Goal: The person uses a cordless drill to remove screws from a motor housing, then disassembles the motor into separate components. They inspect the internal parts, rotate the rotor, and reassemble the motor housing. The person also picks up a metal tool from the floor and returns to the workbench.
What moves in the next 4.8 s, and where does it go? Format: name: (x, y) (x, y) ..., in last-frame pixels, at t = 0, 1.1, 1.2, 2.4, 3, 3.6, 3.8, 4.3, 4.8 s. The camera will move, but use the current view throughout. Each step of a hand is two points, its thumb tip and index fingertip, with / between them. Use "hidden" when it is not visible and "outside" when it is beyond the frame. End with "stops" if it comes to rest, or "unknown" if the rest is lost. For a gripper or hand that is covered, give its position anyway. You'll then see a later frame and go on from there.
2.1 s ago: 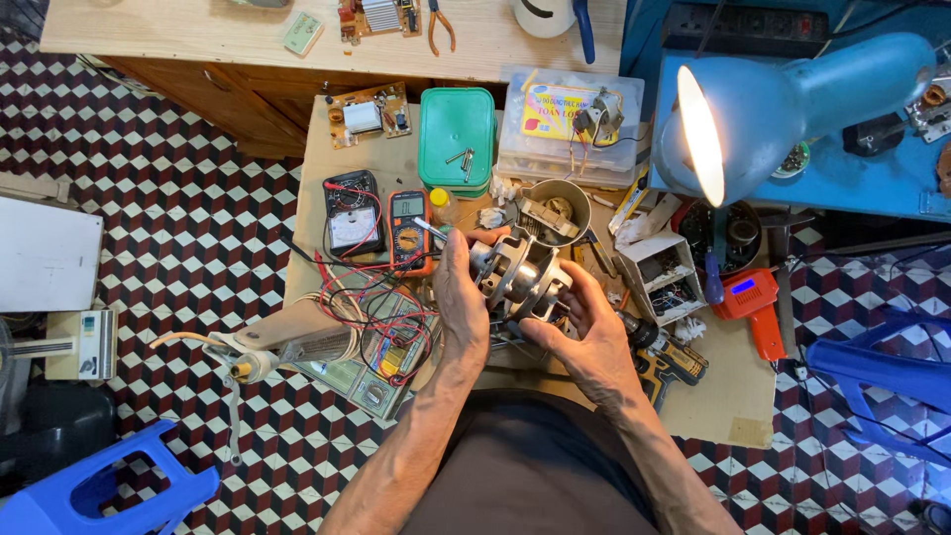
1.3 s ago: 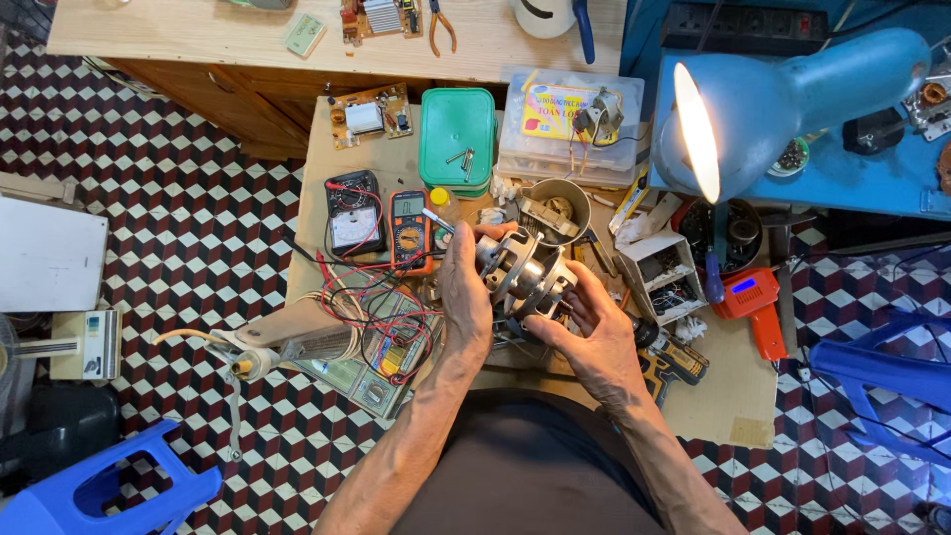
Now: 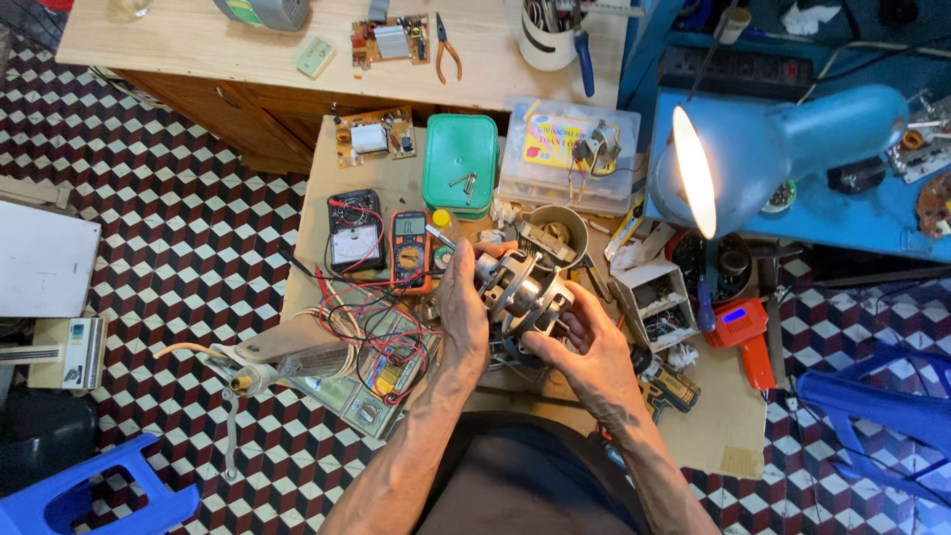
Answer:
motor front housing with rotor and shaft: (510, 284) (384, 275) (383, 273) (380, 360) (394, 345) (468, 282) (500, 265) (518, 263) (533, 250)
silver motor end cap: (547, 308) (450, 115) (458, 117) stops
dull gray-brown motor end cap: hidden hidden hidden (436, 299) (453, 287) (591, 267) (621, 259) (642, 267) (629, 267)
left hand: (457, 245)/(500, 253) (338, 262)/(360, 253) (340, 260)/(362, 251) (344, 352)/(361, 336) (355, 325)/(374, 320) (427, 256)/(455, 245) (458, 243)/(487, 234) (476, 240)/(506, 232) (484, 230)/(514, 226)
right hand: (532, 342)/(553, 283) (429, 129)/(450, 72) (475, 146)/(495, 113) (462, 317)/(465, 316) (475, 295)/(475, 297) (656, 248)/(600, 224) (668, 250)/(626, 227) (688, 252)/(640, 235) (673, 262)/(637, 243)

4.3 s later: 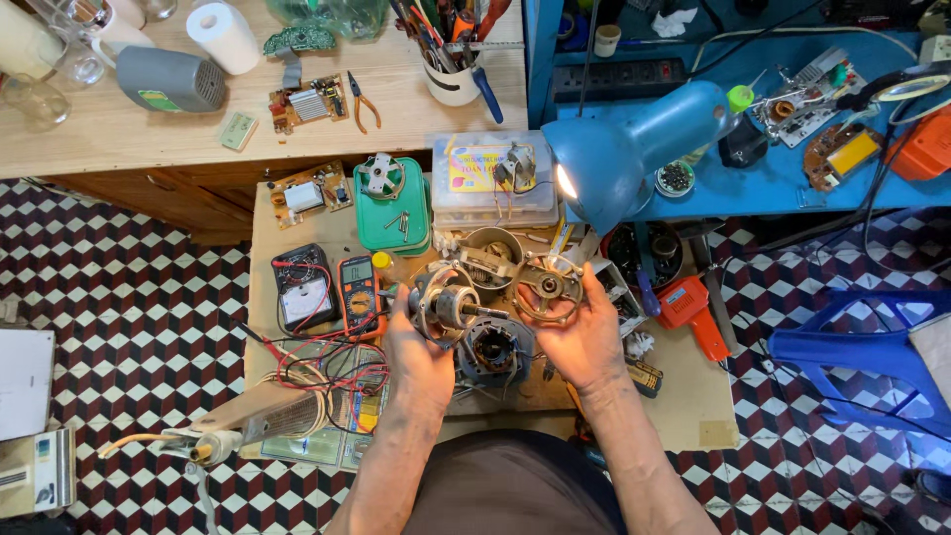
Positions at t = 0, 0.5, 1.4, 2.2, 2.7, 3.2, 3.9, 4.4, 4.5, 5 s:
dull gray-brown motor end cap: (548, 288) (534, 291) (497, 304) (479, 294) (486, 309) (493, 321) (485, 318) (478, 325) (481, 325) (486, 330)
left hand: (400, 290)/(427, 277) (402, 280)/(432, 271) (386, 277)/(427, 269) (386, 285)/(423, 278) (382, 280)/(427, 273) (398, 277)/(438, 272) (388, 281)/(433, 277) (382, 284)/(421, 279) (385, 281)/(425, 279) (398, 282)/(446, 286)
right hand: (588, 267)/(546, 259) (575, 279)/(542, 267) (532, 298)/(510, 278) (462, 315)/(496, 266) (481, 352)/(500, 276) (495, 353)/(508, 285) (479, 360)/(507, 286) (461, 371)/(498, 284) (464, 371)/(501, 287) (482, 373)/(507, 291)

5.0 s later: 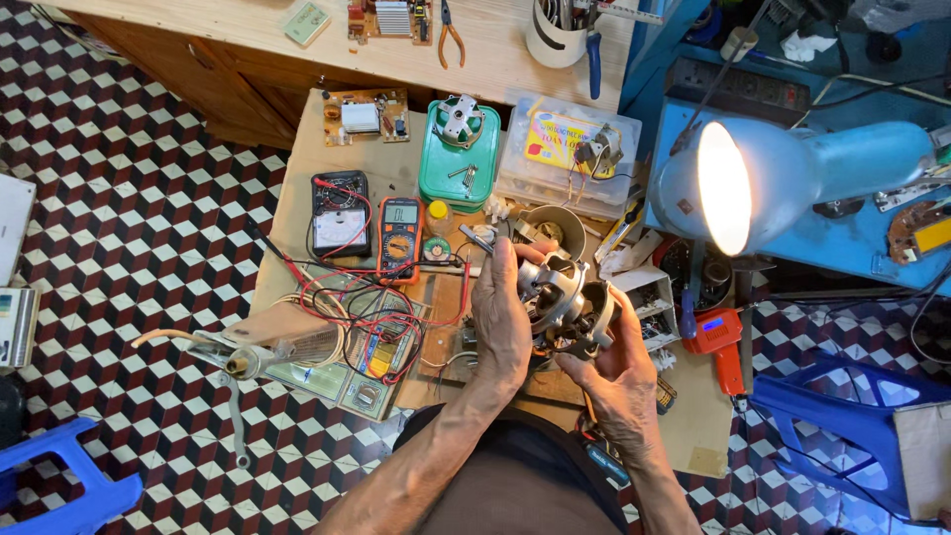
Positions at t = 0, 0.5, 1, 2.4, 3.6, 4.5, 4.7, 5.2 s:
motor front housing with rotor and shaft: (550, 291) (568, 295) (565, 295) (510, 286) (518, 287) (524, 291) (527, 293) (533, 294)
dull gray-brown motor end cap: (585, 320) (601, 331) (592, 331) (543, 294) (558, 306) (568, 312) (575, 315) (579, 319)
left hand: (499, 245)/(542, 262) (530, 245)/(565, 265) (519, 248)/(557, 269) (493, 292)/(526, 272) (471, 246)/(509, 261) (478, 247)/(515, 258) (483, 247)/(519, 260) (487, 248)/(525, 263)
right hand: (560, 360)/(603, 282) (586, 357)/(601, 297) (587, 359)/(598, 296) (506, 317)/(573, 251) (533, 351)/(580, 275) (537, 351)/(591, 275) (542, 354)/(600, 278) (544, 358)/(604, 285)

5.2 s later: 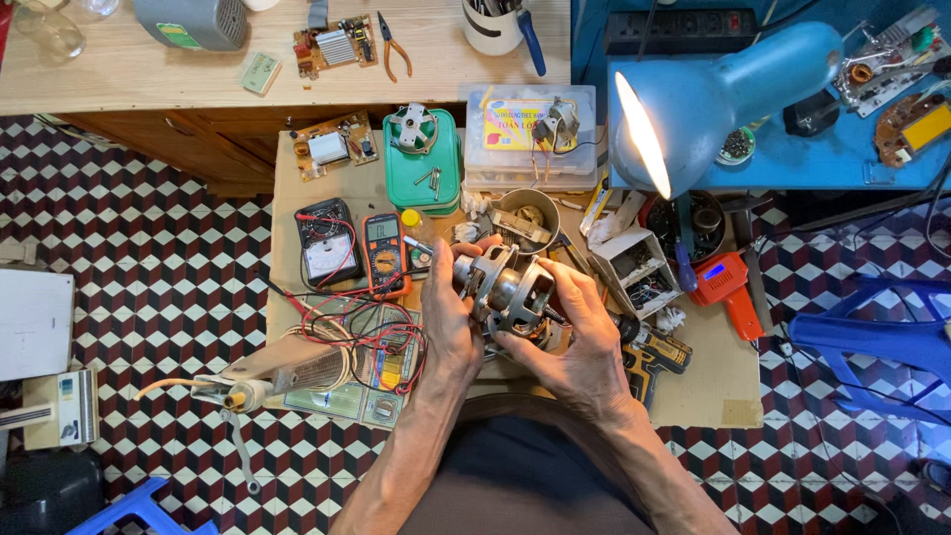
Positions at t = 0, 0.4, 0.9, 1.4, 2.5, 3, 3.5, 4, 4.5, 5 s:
motor front housing with rotor and shaft: (487, 281) (487, 281) (464, 278) (464, 275) (458, 274) (462, 267) (465, 269) stops
dull gray-brown motor end cap: (528, 296) (526, 295) (492, 278) (500, 276) (496, 283) (500, 280) stops
left hand: (434, 246)/(474, 253) (433, 244)/(473, 249) (435, 263)/(471, 248) (427, 260)/(462, 247) (404, 242)/(440, 248) (403, 243)/(440, 246) (409, 242)/(447, 245) stops
right hand: (503, 340)/(544, 258) (502, 336)/(544, 255) (489, 324)/(529, 242) (492, 312)/(534, 251) (551, 260)/(551, 226) (548, 283)/(560, 230) (490, 332)/(514, 243) stops

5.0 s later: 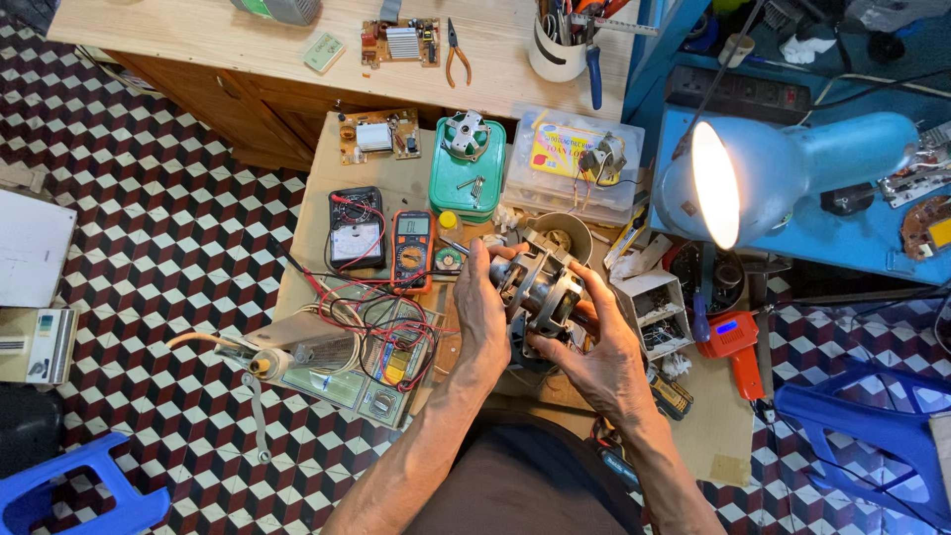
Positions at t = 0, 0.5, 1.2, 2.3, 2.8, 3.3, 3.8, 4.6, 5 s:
motor front housing with rotor and shaft: (523, 282) (511, 295) (542, 302) (514, 256) (505, 256) (527, 255) (520, 259) (523, 269) (522, 268)
dull gray-brown motor end cap: (557, 305) (550, 313) (578, 320) (585, 306) (583, 307) (583, 325) (584, 323) (584, 316) (581, 315)
left hand: (474, 245)/(507, 256) (465, 261)/(508, 265) (540, 330)/(532, 269) (505, 277)/(498, 250) (501, 266)/(497, 252) (528, 266)/(514, 247) (523, 266)/(512, 254) (523, 268)/(523, 269) (522, 266)/(523, 267)
right hand: (534, 347)/(576, 263) (530, 352)/(561, 281) (582, 345)/(580, 295) (589, 327)/(586, 287) (586, 314)/(574, 290) (616, 310)/(583, 304) (598, 321)/(583, 291) (578, 317)/(583, 279) (577, 317)/(582, 280)

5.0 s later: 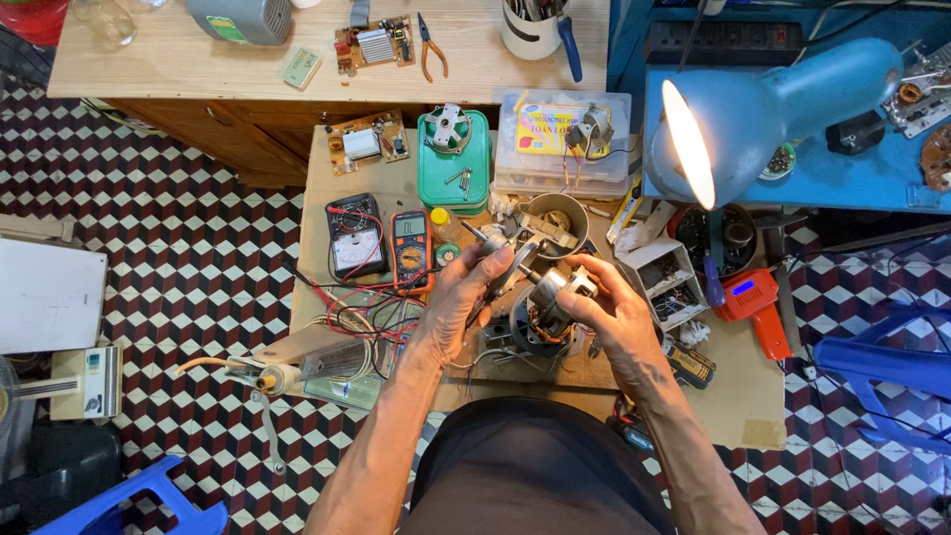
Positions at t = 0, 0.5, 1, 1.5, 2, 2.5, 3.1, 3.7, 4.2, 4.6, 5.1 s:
motor front housing with rotor and shaft: (505, 257) (503, 255) (503, 254) (504, 261) (472, 280) (460, 290) (455, 282) (457, 280) (466, 273) stops
dull gray-brown motor end cap: (572, 297) (570, 295) (569, 297) (550, 311) (522, 293) (475, 283) (489, 282) (501, 281) (515, 280) (525, 284) (540, 298)
left hand: (502, 256)/(508, 256) (501, 249)/(509, 252) (500, 254)/(508, 256) (501, 268)/(499, 237) (427, 249)/(464, 257) (454, 275)/(480, 262) (417, 263)/(446, 254) (405, 254)/(443, 253) (409, 237)/(455, 243) (416, 233)/(460, 244) (411, 228)/(457, 243)
right hand: (565, 300)/(570, 261) (565, 295)/(568, 260) (566, 297)/(567, 268) (561, 299)/(545, 271) (492, 330)/(535, 251) (480, 332)/(510, 242) (484, 328)/(517, 239) (494, 321)/(528, 253) (506, 320)/(534, 254) (509, 325)/(542, 256) (529, 340)/(553, 267)

